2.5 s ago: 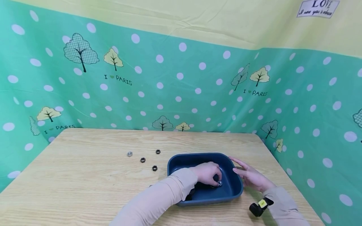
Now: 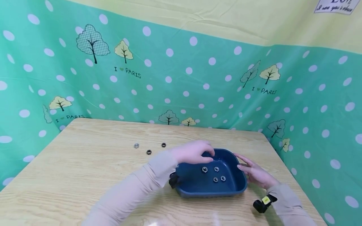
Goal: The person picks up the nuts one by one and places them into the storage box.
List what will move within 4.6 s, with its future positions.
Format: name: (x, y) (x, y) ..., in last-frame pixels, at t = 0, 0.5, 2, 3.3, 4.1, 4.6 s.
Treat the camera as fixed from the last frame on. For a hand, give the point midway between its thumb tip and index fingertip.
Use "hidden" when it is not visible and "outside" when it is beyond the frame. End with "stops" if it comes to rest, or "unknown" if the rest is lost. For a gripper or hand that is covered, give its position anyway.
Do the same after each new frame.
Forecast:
left hand: (212, 160) (193, 161) (154, 173) (154, 180) stops

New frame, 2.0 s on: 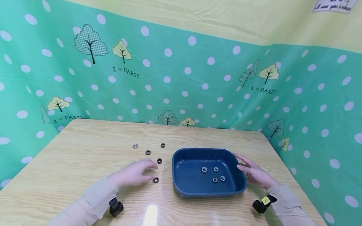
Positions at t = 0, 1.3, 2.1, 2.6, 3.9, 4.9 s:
black hex nut: (156, 180) (156, 180) (157, 180) (157, 179) (158, 176) (160, 168)
left hand: (153, 174) (153, 181) (153, 182) (153, 183) (155, 179) (156, 172)

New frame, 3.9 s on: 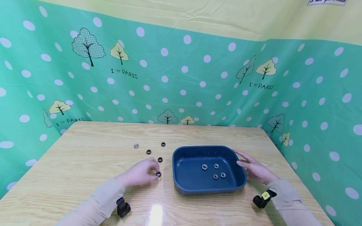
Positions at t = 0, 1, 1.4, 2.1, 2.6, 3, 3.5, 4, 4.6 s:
black hex nut: (158, 175) (159, 167) (161, 163) (171, 157) (178, 151) (189, 145) (204, 143) (209, 144) (210, 147)
left hand: (155, 178) (156, 170) (157, 167) (168, 160) (176, 154) (188, 148) (202, 146) (207, 146) (208, 150)

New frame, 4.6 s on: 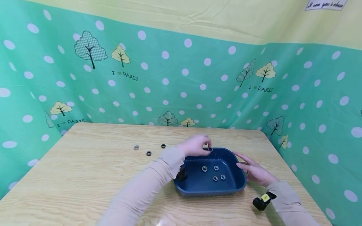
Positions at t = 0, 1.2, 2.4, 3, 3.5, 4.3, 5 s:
black hex nut: (210, 149) (215, 161) (211, 172) (210, 175) stops
left hand: (208, 152) (213, 164) (208, 175) (208, 177) (207, 178) (208, 177) (212, 172)

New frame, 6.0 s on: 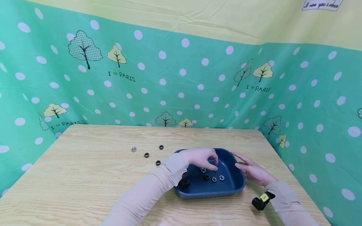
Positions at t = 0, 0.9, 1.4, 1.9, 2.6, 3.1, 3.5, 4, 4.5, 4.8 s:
left hand: (215, 169) (193, 157) (175, 153) (159, 155) (146, 158) (138, 157) (132, 156) (126, 149) (127, 150) (129, 152)

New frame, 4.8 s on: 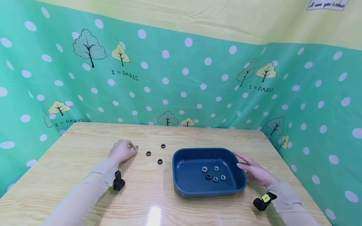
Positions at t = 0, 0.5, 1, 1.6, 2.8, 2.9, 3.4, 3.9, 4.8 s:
silver hex nut: (136, 148) (136, 148) (136, 147) (137, 147) (136, 146) (135, 146) (136, 144) (138, 142) (145, 139)
left hand: (132, 151) (132, 150) (132, 149) (133, 150) (132, 149) (132, 149) (133, 146) (134, 144) (141, 143)

